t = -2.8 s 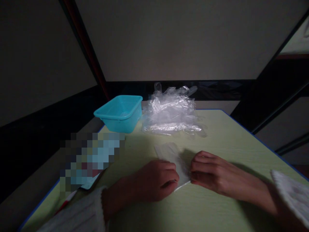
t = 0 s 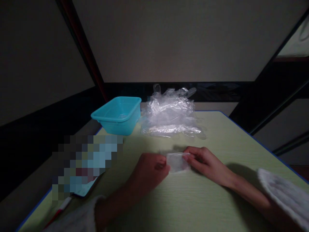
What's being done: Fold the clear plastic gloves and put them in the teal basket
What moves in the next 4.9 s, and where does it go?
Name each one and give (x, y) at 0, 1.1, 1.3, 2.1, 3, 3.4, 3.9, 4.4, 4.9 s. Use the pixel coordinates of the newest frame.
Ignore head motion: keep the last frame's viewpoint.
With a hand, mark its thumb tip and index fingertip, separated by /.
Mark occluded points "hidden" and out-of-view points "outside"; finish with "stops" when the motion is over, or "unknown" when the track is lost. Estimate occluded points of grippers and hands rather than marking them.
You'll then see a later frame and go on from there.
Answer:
folded clear plastic glove: (177, 162) (172, 161) (169, 163) (171, 164) (175, 164) (178, 164) (178, 161) (176, 162) (174, 162)
left hand: (167, 166)/(162, 175) (161, 162)/(160, 150) (162, 161)/(160, 149) (172, 170)/(174, 151) (179, 182)/(173, 154) (179, 186)/(178, 156) (180, 189)/(178, 159) (179, 189)/(175, 156) (179, 189)/(175, 156)
right hand: (183, 156)/(188, 166) (179, 154)/(172, 150) (171, 180)/(163, 156) (174, 192)/(167, 153) (180, 188)/(170, 152) (181, 180)/(171, 159) (185, 166)/(177, 164) (183, 166)/(175, 162) (181, 168)/(175, 164)

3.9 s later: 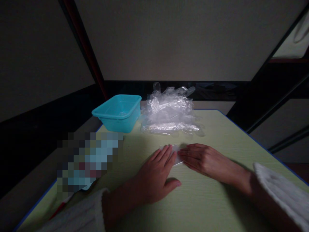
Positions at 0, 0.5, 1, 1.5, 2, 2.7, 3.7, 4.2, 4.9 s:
left hand: (179, 183)/(177, 155) (178, 183)/(175, 152) (179, 183)/(174, 152) (172, 167)/(176, 153) (175, 159)/(172, 173) (180, 160)/(180, 164) (171, 159)/(177, 149) (172, 161)/(175, 145) (168, 155)/(165, 135)
right hand: (183, 161)/(177, 160) (182, 162)/(174, 158) (180, 163)/(174, 160) (180, 159)/(176, 159) (186, 150)/(184, 154) (182, 162)/(175, 151) (180, 157)/(174, 150) (180, 161)/(173, 147) (179, 157)/(172, 144)

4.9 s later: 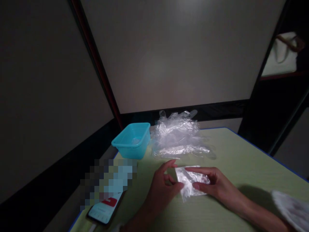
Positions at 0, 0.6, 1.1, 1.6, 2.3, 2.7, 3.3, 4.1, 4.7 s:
folded clear plastic glove: (190, 180) (191, 179) hidden hidden (223, 153) (196, 162) (204, 179) (205, 183) (204, 184)
teal plastic basket: (133, 140) (133, 140) (133, 140) (135, 135) (190, 165) (197, 175) (200, 182) stops
left hand: (180, 183)/(175, 161) (128, 152)/(125, 149) (124, 150)/(123, 148) (130, 147)/(127, 150) (159, 163)/(161, 160) (163, 169)/(164, 163) (160, 172)/(159, 161) (165, 172)/(165, 166) (166, 172)/(167, 167)

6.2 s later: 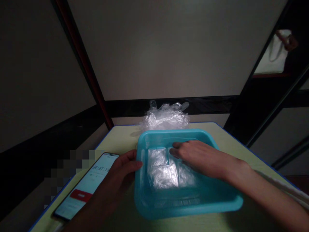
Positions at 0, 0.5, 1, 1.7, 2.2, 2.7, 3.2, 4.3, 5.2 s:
teal plastic basket: (183, 171) (183, 172) (184, 173) (185, 173) (185, 174) (184, 172) (170, 151) hidden (115, 130)
left hand: (147, 162)/(148, 159) (147, 163)/(148, 159) (147, 163)/(149, 158) (148, 164)/(150, 160) (147, 164)/(150, 161) (147, 164)/(149, 161) (137, 151)/(138, 151) unknown
right hand: (181, 155)/(174, 159) (191, 160)/(179, 164) (189, 166)/(178, 172) (195, 174)/(188, 183) (197, 170)/(181, 174) (196, 159)/(187, 166) (191, 127)/(186, 130) (192, 159)/(187, 162) (186, 164)/(185, 169)

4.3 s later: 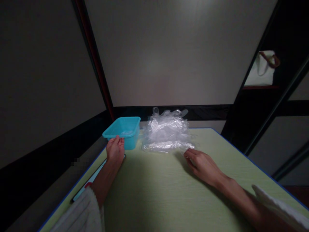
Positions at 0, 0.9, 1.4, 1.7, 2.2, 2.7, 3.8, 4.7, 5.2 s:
clear plastic glove: hidden (162, 144) (163, 147) (163, 150) (163, 153) (168, 167) (172, 188) (173, 177) (172, 183)
right hand: (190, 160)/(186, 162) (185, 164)/(184, 169) (183, 167)/(183, 172) (180, 169)/(179, 173) (179, 168)/(178, 171) (178, 172)/(171, 163) (179, 174)/(180, 173) (183, 166)/(179, 165) (171, 187)/(170, 162)

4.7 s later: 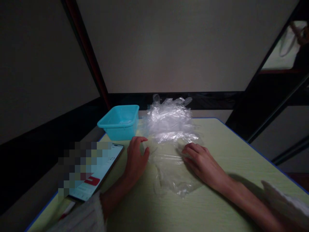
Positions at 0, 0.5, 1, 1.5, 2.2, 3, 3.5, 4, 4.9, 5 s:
clear plastic glove: (174, 169) (173, 175) (172, 175) (171, 173) (174, 174) (179, 175) (177, 184) (179, 171) (176, 174) (175, 178)
left hand: (146, 148)/(147, 144) (172, 179)/(170, 161) (175, 187)/(168, 157) (164, 182)/(162, 152) (174, 186)/(175, 180) (164, 157)/(166, 169) (157, 146)/(163, 157) (169, 173)/(167, 154) (164, 182)/(165, 164) (167, 182)/(168, 168)
right hand: (186, 158)/(181, 156) (172, 179)/(171, 154) (173, 185)/(171, 155) (177, 189)/(172, 154) (181, 173)/(185, 180) (188, 185)/(176, 154) (183, 150)/(187, 156) (193, 139)/(194, 147) (187, 154)/(179, 152) (178, 168)/(171, 157)

